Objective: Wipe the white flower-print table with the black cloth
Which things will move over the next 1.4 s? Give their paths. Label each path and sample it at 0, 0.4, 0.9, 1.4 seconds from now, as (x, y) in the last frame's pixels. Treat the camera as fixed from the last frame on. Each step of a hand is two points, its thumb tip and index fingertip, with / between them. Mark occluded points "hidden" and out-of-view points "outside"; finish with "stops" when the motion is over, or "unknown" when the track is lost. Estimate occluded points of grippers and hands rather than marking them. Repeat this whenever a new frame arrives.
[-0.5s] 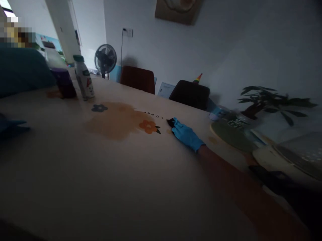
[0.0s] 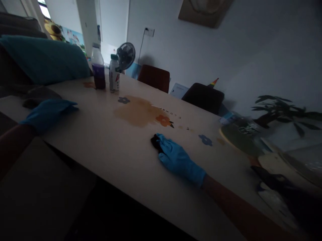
black cloth: (156, 143) (119, 146) (143, 172) (113, 164)
left hand: (71, 108)/(81, 107) (74, 108)/(80, 108) (74, 104)/(81, 107) (69, 103)/(75, 99)
right hand: (157, 154)/(153, 137) (112, 159)/(111, 135) (153, 182)/(140, 174) (118, 174)/(101, 160)

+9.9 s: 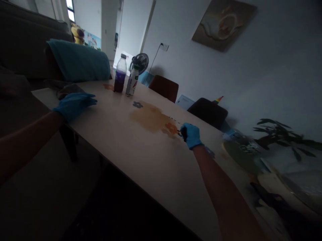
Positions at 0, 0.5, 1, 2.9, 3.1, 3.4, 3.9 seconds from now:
black cloth: hidden (189, 134) (201, 126) hidden (198, 125) (208, 135) (163, 115)

